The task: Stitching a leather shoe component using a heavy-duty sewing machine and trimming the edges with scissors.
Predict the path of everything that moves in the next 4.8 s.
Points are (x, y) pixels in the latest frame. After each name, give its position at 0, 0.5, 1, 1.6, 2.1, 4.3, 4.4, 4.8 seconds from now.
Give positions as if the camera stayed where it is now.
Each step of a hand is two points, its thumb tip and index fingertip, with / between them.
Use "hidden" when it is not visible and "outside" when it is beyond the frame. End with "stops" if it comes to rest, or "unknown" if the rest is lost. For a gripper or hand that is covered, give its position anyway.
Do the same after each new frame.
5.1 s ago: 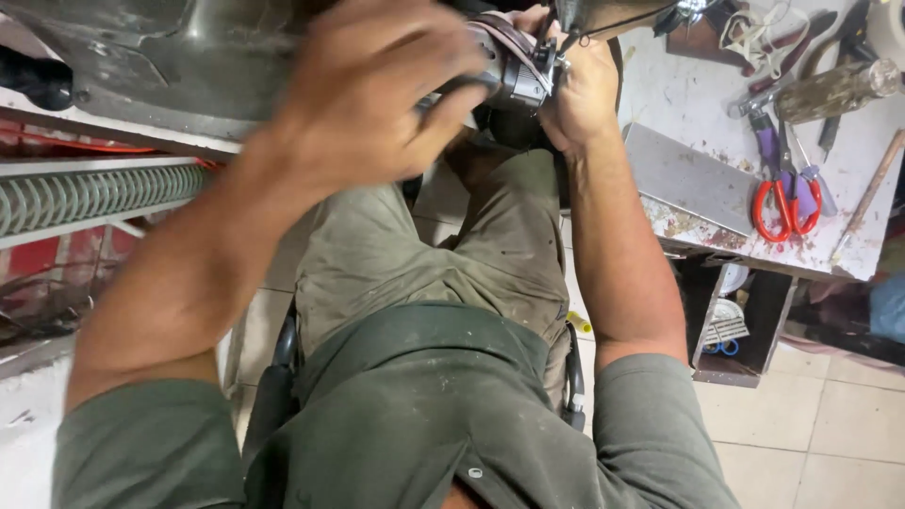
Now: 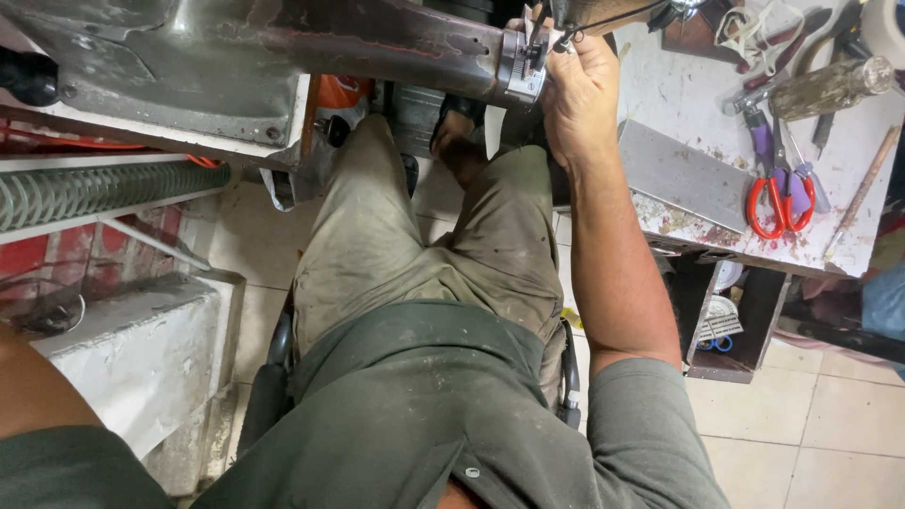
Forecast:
brown and white leather strip: (526, 31) (523, 23) (512, 53) (514, 56) (517, 65) (519, 45) (519, 45) (516, 53)
left hand: (104, 194)/(105, 170) (226, 152)/(216, 112) (502, 64)/(485, 31) (504, 60)/(510, 57) (512, 46)/(517, 47) unknown
right hand: (537, 42)/(523, 34) (549, 29)/(533, 21) (545, 43)/(541, 71) (531, 131)/(543, 90) (518, 142)/(544, 91) (528, 145)/(546, 82) (529, 146)/(547, 76) (534, 152)/(546, 87)

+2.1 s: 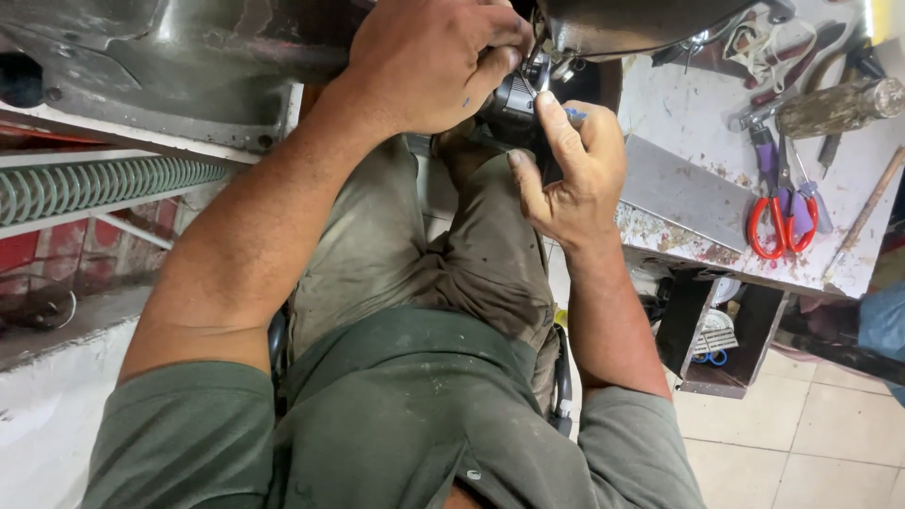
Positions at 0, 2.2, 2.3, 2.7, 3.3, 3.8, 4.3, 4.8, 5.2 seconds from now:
brown and white leather strip: (518, 68) (520, 47) (520, 47) (518, 54) (516, 121) (508, 159) (520, 143) (518, 134) (521, 135)
right hand: (516, 147)/(545, 96) (527, 150)/(547, 87) (528, 150)/(548, 80) (532, 157)/(547, 92) (530, 169)/(561, 121) (525, 171)/(541, 131) (507, 196)/(512, 170) (529, 148)/(547, 106) (595, 147)/(615, 125)

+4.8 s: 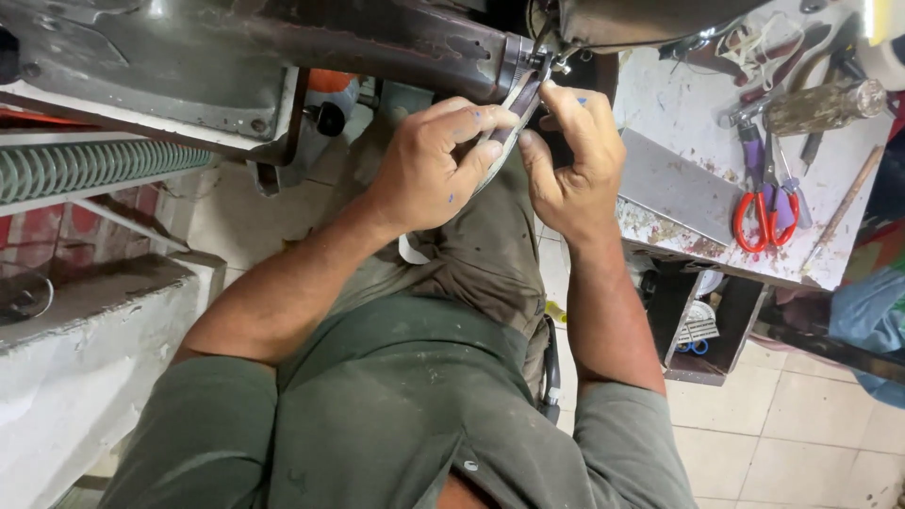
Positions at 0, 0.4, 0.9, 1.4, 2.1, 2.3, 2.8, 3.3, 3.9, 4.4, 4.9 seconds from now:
left hand: (493, 142)/(512, 121) (495, 150)/(518, 126) (500, 148)/(518, 118) (504, 143)/(521, 109) (486, 172)/(509, 139) (488, 167)/(509, 134) (481, 169)/(506, 138) (475, 183)/(502, 151) (469, 193)/(494, 168) stops
right hand: (526, 130)/(545, 87) (589, 132)/(609, 110) (584, 137)/(604, 120) (577, 143)/(597, 128) (578, 146)/(594, 133) stops

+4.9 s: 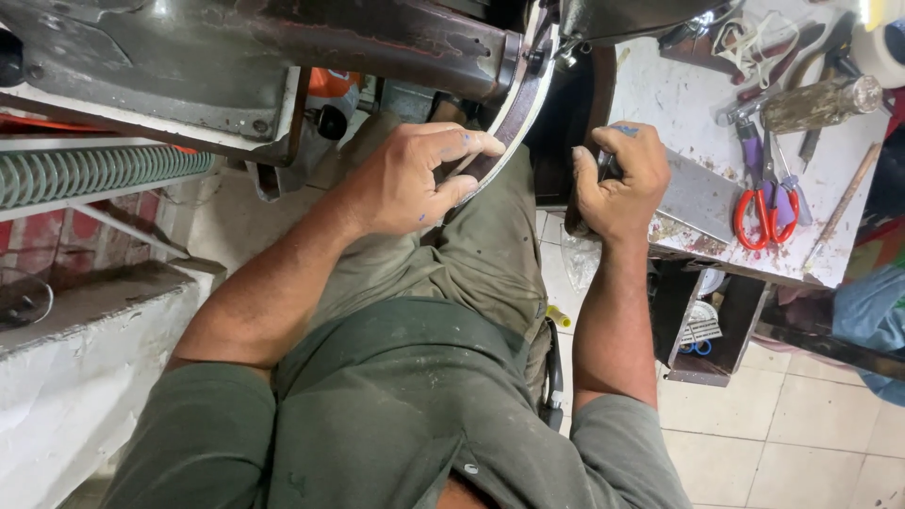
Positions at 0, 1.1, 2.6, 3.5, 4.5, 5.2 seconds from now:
brown and white leather strip: (523, 99) (524, 96) (526, 95) (526, 92) (530, 83) (532, 75)
left hand: (471, 183)/(498, 154) (470, 178)/(493, 148) (469, 179)/(496, 146) (468, 174)/(498, 140) (485, 154)/(516, 113) (506, 143)/(516, 110)

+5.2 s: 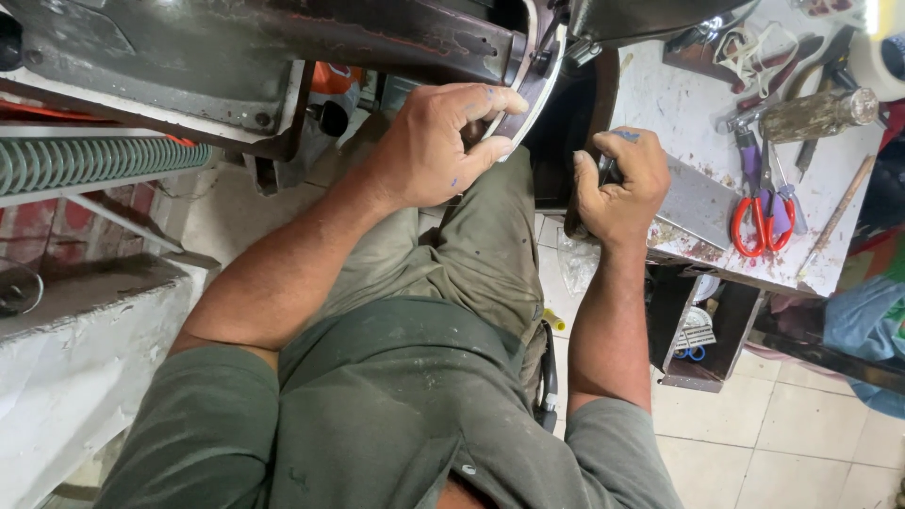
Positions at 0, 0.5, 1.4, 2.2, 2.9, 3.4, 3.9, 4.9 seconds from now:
brown and white leather strip: (537, 79) (538, 77) (542, 63) (544, 54) (456, 110) (478, 136) (507, 112) (516, 94)
red-handled scissors: (761, 202) (761, 202) (761, 202) (761, 202) (761, 202) (756, 222) (754, 202) (563, 271)
left hand: (511, 145)/(523, 113) (514, 136)/(519, 111) (517, 108)/(525, 97) (527, 80)/(508, 89) (491, 126)/(472, 85) (434, 65)/(364, 83) (519, 28)/(488, 37) (509, 109)/(501, 80)
right hand: (581, 150)/(592, 146) (581, 151)/(591, 147) (580, 151)/(590, 147) (580, 151)/(589, 147) (634, 224)/(650, 221) (758, 234)/(766, 214) (771, 235)/(764, 214) (548, 294)/(527, 240)

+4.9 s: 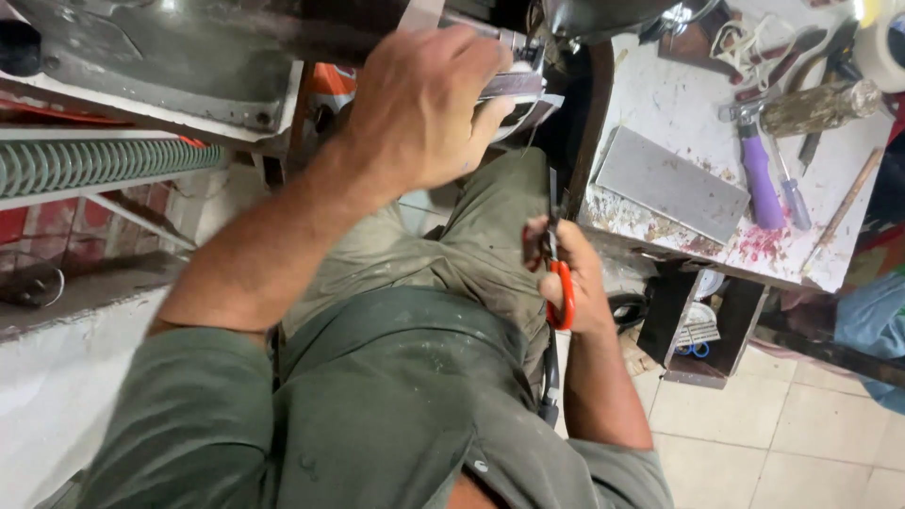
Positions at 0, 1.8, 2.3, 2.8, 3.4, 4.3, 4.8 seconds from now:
brown and white leather strip: (512, 88) (519, 152) (518, 177) (502, 204) (454, 211) (491, 192) (469, 246)
red-handled scissors: (557, 262) (569, 136) (554, 151) (549, 209) (516, 233) (556, 233) (587, 323)
right hand: (544, 285)/(525, 233) (536, 115)/(580, 105) (530, 136)/(564, 123) (513, 200)/(547, 186) (496, 249)/(507, 214) (534, 218)/(550, 214) (551, 291)/(578, 285)

